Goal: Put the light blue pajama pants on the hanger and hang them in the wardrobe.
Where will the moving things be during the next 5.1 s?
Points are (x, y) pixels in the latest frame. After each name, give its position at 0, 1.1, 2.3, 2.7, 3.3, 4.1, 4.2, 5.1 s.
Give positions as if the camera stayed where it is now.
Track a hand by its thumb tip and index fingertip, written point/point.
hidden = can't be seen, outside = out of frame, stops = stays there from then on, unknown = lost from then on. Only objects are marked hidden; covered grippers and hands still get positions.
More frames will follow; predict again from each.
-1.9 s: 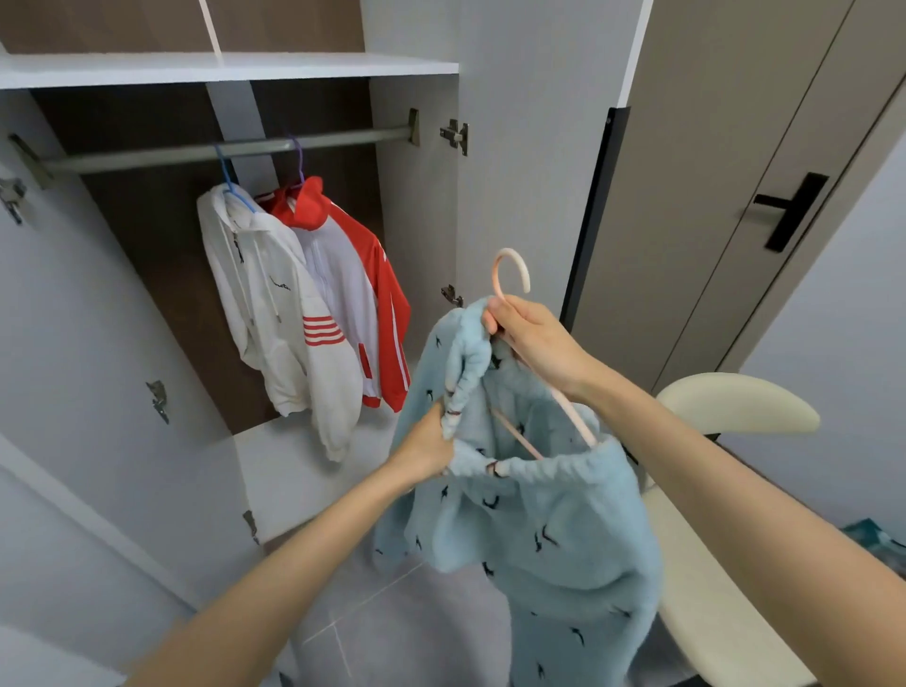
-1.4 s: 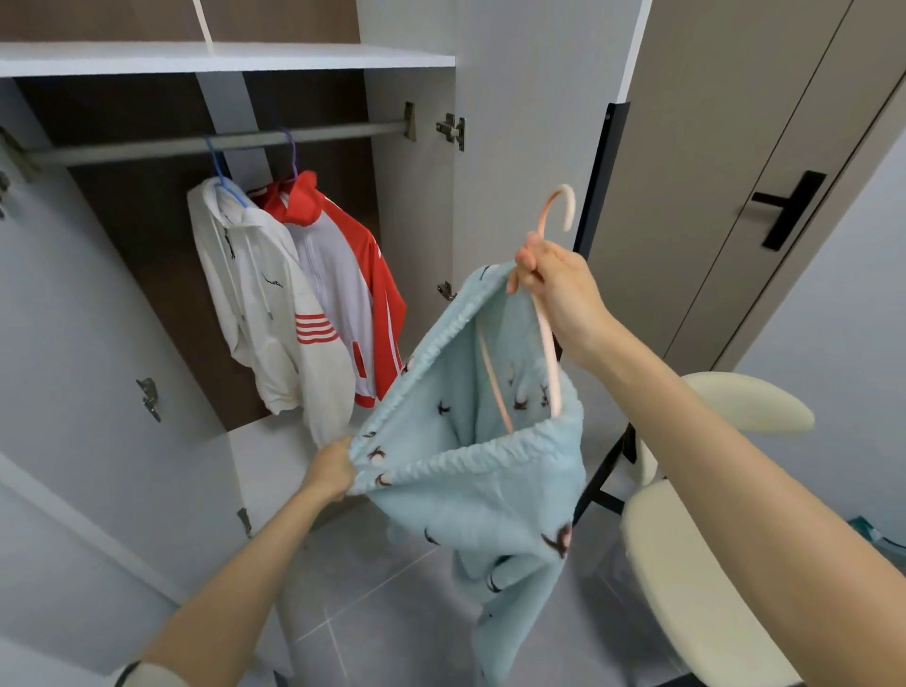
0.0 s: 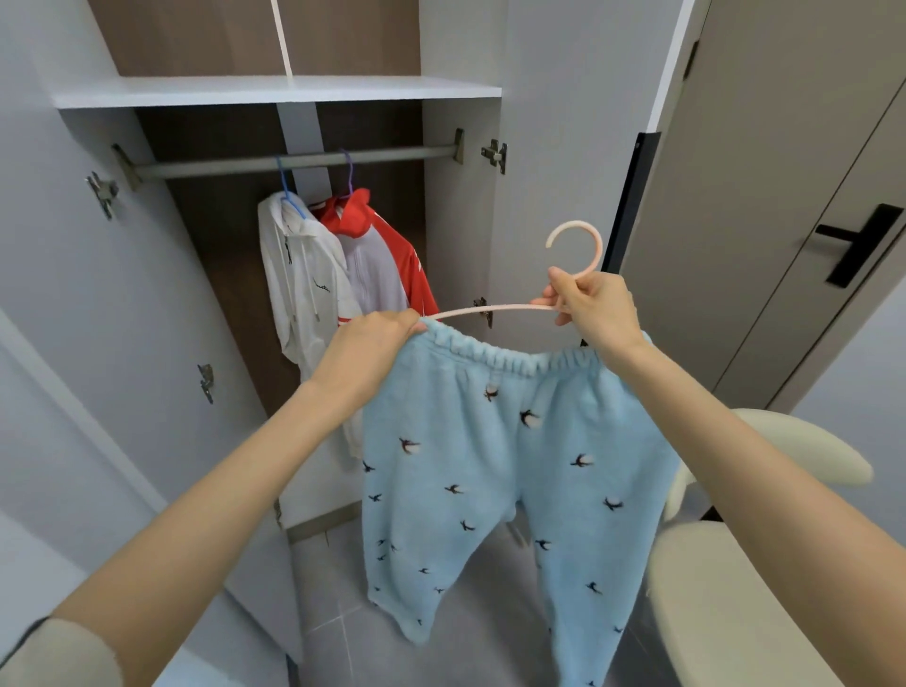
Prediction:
light blue pajama pants: (510, 453) (518, 461) (454, 293) (442, 258) (426, 253) (409, 233) stops
pink plastic hanger: (561, 300) (533, 302) (448, 178) (426, 155) (401, 166) (389, 163) (389, 163) hidden
left hand: (417, 329)/(414, 323) (463, 299)/(456, 309) (407, 224)/(412, 209) (402, 221)/(408, 211) (393, 228)/(394, 233) (400, 234)/(407, 222) (408, 246)/(416, 235) (657, 507)/(681, 505)
right hand: (551, 267)/(543, 299) (556, 319)/(553, 344) (482, 210)/(470, 216) (450, 180)/(440, 187) (418, 188)/(412, 194) (444, 235)/(439, 233) (454, 257)/(450, 256) (732, 589)/(726, 576)

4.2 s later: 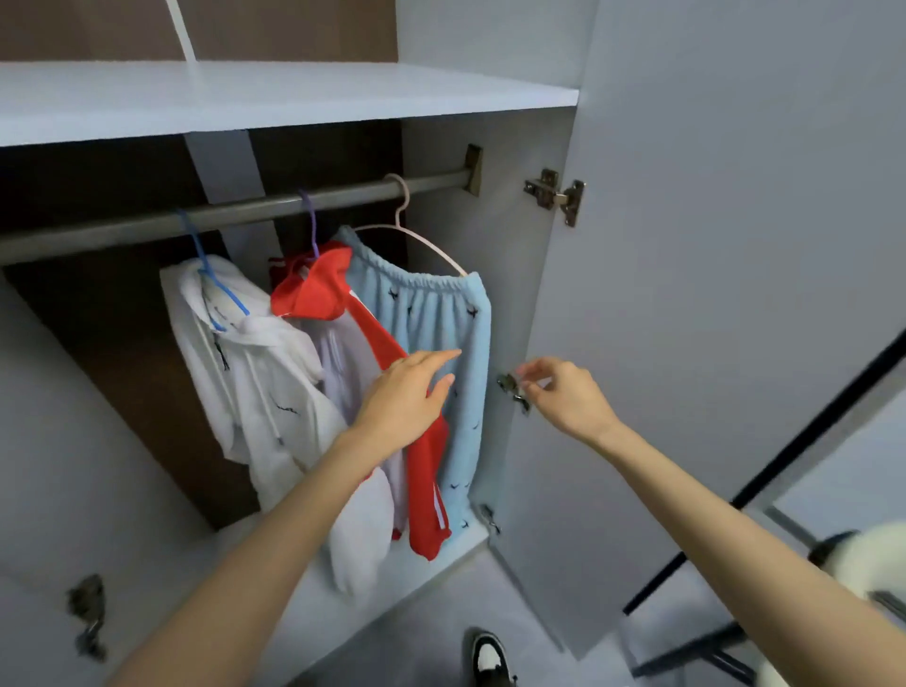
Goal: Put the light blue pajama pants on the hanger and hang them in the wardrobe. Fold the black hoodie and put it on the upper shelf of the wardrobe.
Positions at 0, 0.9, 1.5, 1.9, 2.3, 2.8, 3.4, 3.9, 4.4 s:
left hand: (449, 374)/(457, 347) outside outside outside outside outside unknown
right hand: (526, 382)/(514, 375) outside unknown

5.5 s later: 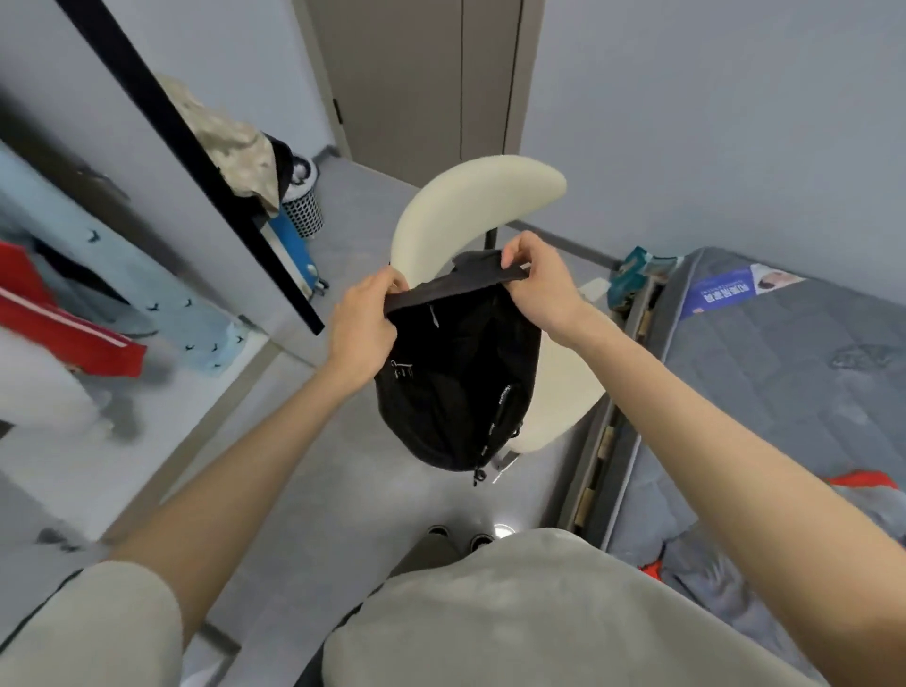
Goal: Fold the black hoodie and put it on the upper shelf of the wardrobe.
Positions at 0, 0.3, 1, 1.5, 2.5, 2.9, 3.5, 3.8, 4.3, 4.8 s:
black garment with yellow print: (457, 365) (442, 398) (344, 490) (299, 474) (194, 496) (164, 492) (210, 481) (239, 485) (183, 486) (152, 500)
left hand: (370, 321)/(402, 292) (314, 353)/(351, 322) (210, 592)/(213, 551) (223, 511)/(235, 492) outside outside (73, 428)/(61, 352) (81, 437)/(91, 422) (60, 441)/(55, 426) (15, 471)/outside
right hand: (525, 289)/(505, 269) (523, 336)/(496, 316) (321, 380)/(304, 380) (213, 361)/(208, 361) (316, 322)/(288, 315) (305, 321)/(263, 298) (76, 382)/(62, 370) (123, 412)/(108, 354) (201, 544)/(154, 410) (156, 581)/(108, 438)

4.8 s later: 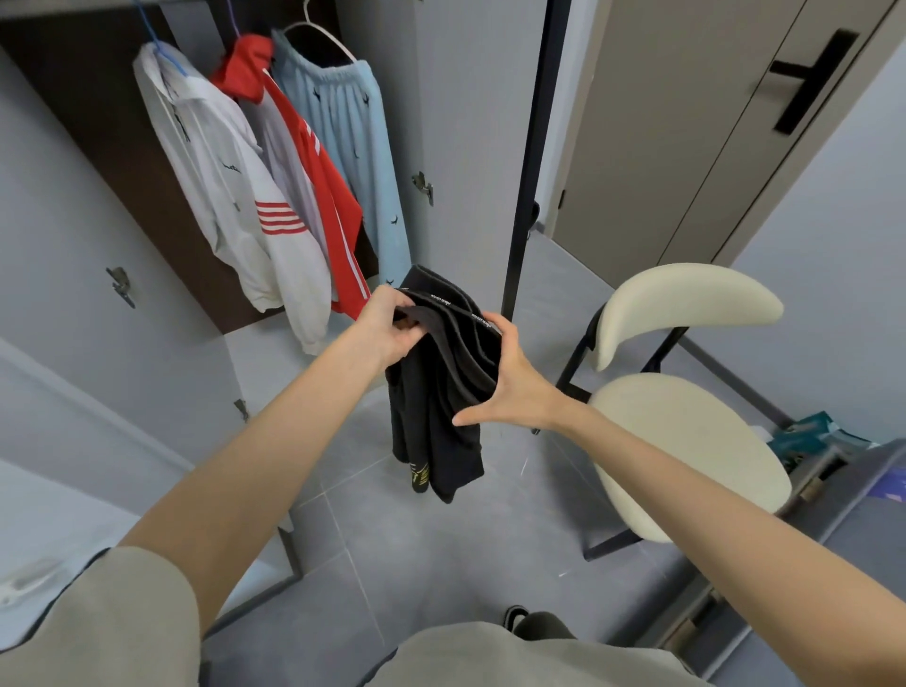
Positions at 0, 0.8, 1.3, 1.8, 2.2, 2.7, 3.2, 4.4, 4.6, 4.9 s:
black garment with yellow print: (443, 375) (649, 419) (855, 320) (776, 404) (720, 446) (710, 446) (694, 459) (681, 456) stops
left hand: (415, 313)/(417, 294) (599, 320)/(589, 343) (804, 260)/(802, 261) (704, 408)/(707, 403) (641, 464)/(639, 465) (653, 472)/(672, 451) (620, 494)/(664, 470) (654, 450)/(656, 439) (656, 436)/(650, 421) (659, 437)/(639, 405)
right hand: (455, 415)/(473, 317) (722, 381)/(712, 358) outside (838, 460)/(804, 433) (746, 527)/(717, 508) (703, 510)/(711, 478) (701, 547)/(695, 491) (687, 472)/(695, 454) (714, 475)/(737, 466) (700, 466)/(743, 467)

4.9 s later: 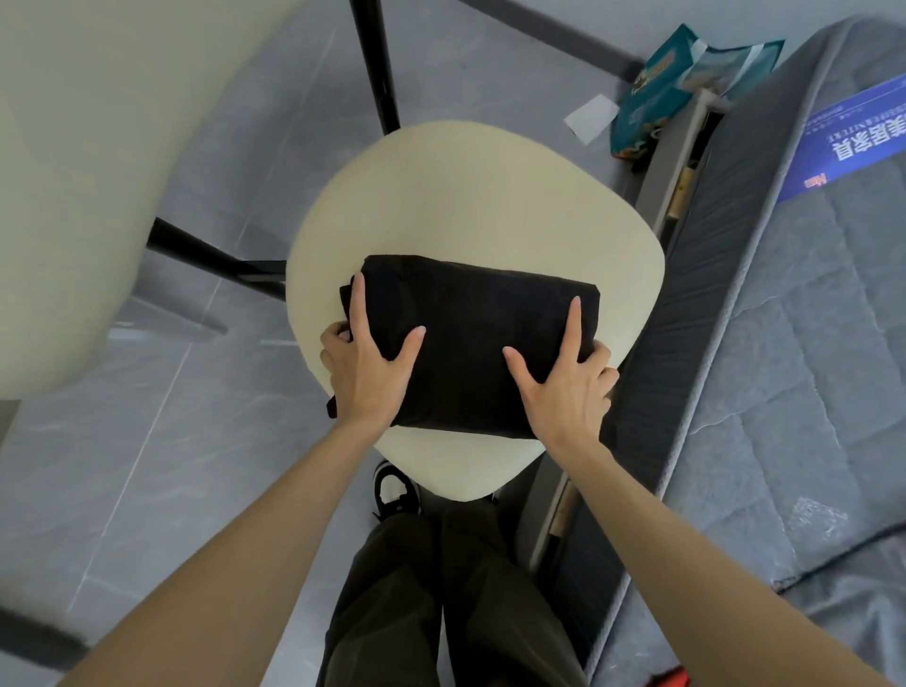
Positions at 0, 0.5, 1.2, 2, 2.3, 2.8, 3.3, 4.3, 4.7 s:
black garment with yellow print: (471, 346) (449, 390) outside hidden hidden hidden hidden hidden hidden
left hand: (420, 324)/(353, 275) (381, 385)/(328, 327) outside unknown
right hand: (511, 343)/(584, 298) (489, 379)/(521, 301) outside unknown

